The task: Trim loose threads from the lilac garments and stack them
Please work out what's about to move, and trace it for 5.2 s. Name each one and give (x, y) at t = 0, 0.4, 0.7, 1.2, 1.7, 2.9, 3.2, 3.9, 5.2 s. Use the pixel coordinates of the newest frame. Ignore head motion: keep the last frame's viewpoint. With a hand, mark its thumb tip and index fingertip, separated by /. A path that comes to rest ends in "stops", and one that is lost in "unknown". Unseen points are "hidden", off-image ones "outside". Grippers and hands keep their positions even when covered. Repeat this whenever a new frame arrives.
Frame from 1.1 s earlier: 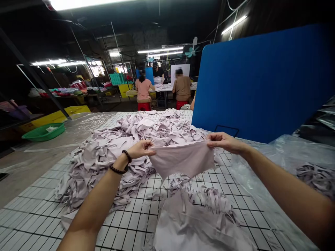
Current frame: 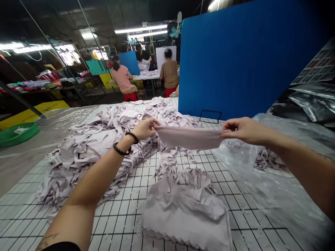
lilac scalloped-edge bra top: (189, 138) (187, 195) (188, 219) (190, 222) (187, 210) (184, 207) (185, 207) (185, 210) (184, 212)
left hand: (155, 131)/(159, 125) (148, 188)/(154, 186) (145, 211)/(152, 212) (164, 236)/(173, 226) (190, 222)/(196, 209) (206, 211)/(209, 203) (206, 210)/(208, 203) (209, 209)/(205, 201) (207, 212)/(207, 210)
right hand: (220, 135)/(223, 134) (227, 215)/(230, 217) outside (232, 231)/(226, 225) (209, 197)/(213, 200) (203, 154)/(201, 158) (205, 145)/(202, 147) (206, 203)/(198, 196) (214, 206)/(215, 212)

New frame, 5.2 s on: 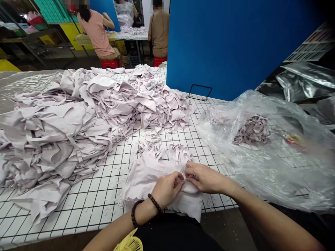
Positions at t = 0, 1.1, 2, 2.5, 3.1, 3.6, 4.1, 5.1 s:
left hand: (184, 183)/(184, 180) (182, 182)/(181, 178) (181, 183)/(182, 183) (181, 183)/(182, 183) (182, 183)/(182, 183) (182, 180)/(180, 182) (140, 167)/(136, 160) (142, 169)/(143, 163)
right hand: (190, 178)/(190, 182) (190, 183)/(190, 185) (185, 178)/(184, 179) (184, 178)/(184, 180) (186, 180)/(189, 183) (193, 151)/(189, 149) (144, 147)/(147, 152) (147, 118)/(147, 120)

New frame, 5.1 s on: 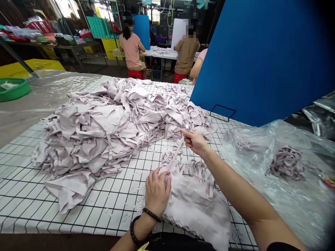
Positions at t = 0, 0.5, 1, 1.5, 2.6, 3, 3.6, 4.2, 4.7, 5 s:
left hand: (169, 180)/(169, 174) (171, 167)/(177, 169) (179, 176)/(182, 184) (179, 188)/(176, 180) (183, 187)/(179, 184) (183, 188)/(178, 186) (181, 182)/(177, 177) (223, 195)/(218, 184) (220, 188)/(214, 186) (214, 181)/(212, 187)
right hand: (182, 131)/(180, 132) (178, 160)/(170, 157) (177, 181)/(174, 181) (179, 179)/(181, 183) (183, 183)/(185, 187) (185, 185)/(186, 188) (215, 166)/(209, 164) (219, 174)/(218, 175) (215, 178)/(215, 178) (214, 174)/(214, 174)

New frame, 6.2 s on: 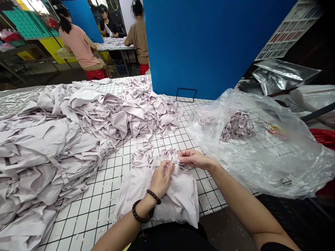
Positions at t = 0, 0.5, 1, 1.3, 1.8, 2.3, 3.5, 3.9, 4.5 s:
lilac scalloped-edge bra top: (159, 192) (159, 193) (161, 193) (163, 193) (166, 192) (154, 201) hidden outside outside
lilac scalloped-edge bra top: hidden hidden hidden hidden hidden hidden (62, 146) (66, 149) (130, 149)
left hand: (173, 165)/(174, 166) (165, 161)/(170, 166) (168, 174)/(172, 167) (138, 189)/(131, 183) (125, 194)/(123, 194) (110, 215)/(120, 208) unknown
right hand: (179, 159)/(183, 162) (181, 165)/(177, 154) (180, 183)/(184, 174) (188, 191)/(190, 191) (191, 196)/(198, 198) (146, 201)/(151, 183) unknown

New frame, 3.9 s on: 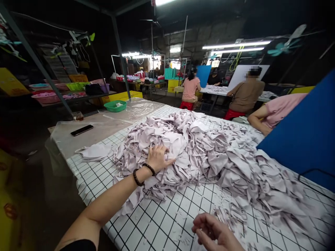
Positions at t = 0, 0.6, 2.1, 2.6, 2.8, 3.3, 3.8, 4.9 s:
lilac scalloped-edge bra top: (163, 149) (215, 194) (230, 241) (223, 208) (221, 210) (218, 208) (223, 190) (237, 168)
left hand: (175, 160)/(169, 153) (259, 235)/(241, 227) (248, 247)/(240, 243) (235, 216)/(230, 203) (227, 213)/(226, 209) (223, 217)/(224, 213) (220, 171)/(215, 168) (242, 136)/(242, 136)
right hand: (199, 231)/(199, 232) (243, 196)/(236, 193) outside (256, 211)/(255, 213) (260, 222)/(252, 212) (265, 239)/(266, 243) (313, 231)/(307, 231) outside

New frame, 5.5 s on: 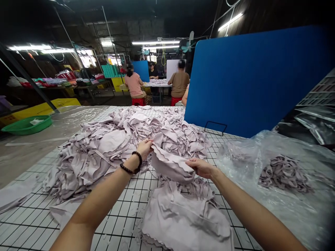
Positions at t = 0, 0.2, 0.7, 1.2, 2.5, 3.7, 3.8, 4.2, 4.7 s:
lilac scalloped-edge bra top: (171, 165) (173, 163) (170, 173) (168, 174) (199, 141) (187, 226) (187, 226) (188, 226) (186, 222)
left hand: (152, 143)/(154, 142) (153, 152)/(154, 150) (153, 160)/(154, 159) (149, 153)/(151, 151) (172, 131)/(170, 125) (147, 222)/(152, 227) (147, 221)/(153, 226) (144, 230)/(151, 230) (212, 236)/(221, 229)
right hand: (186, 163)/(185, 165) (194, 151)/(191, 152) (193, 181)/(184, 180) (194, 191)/(197, 192) (230, 132)/(228, 128) outside outside/(222, 233) (224, 222)/(227, 218) (211, 192)/(213, 198)

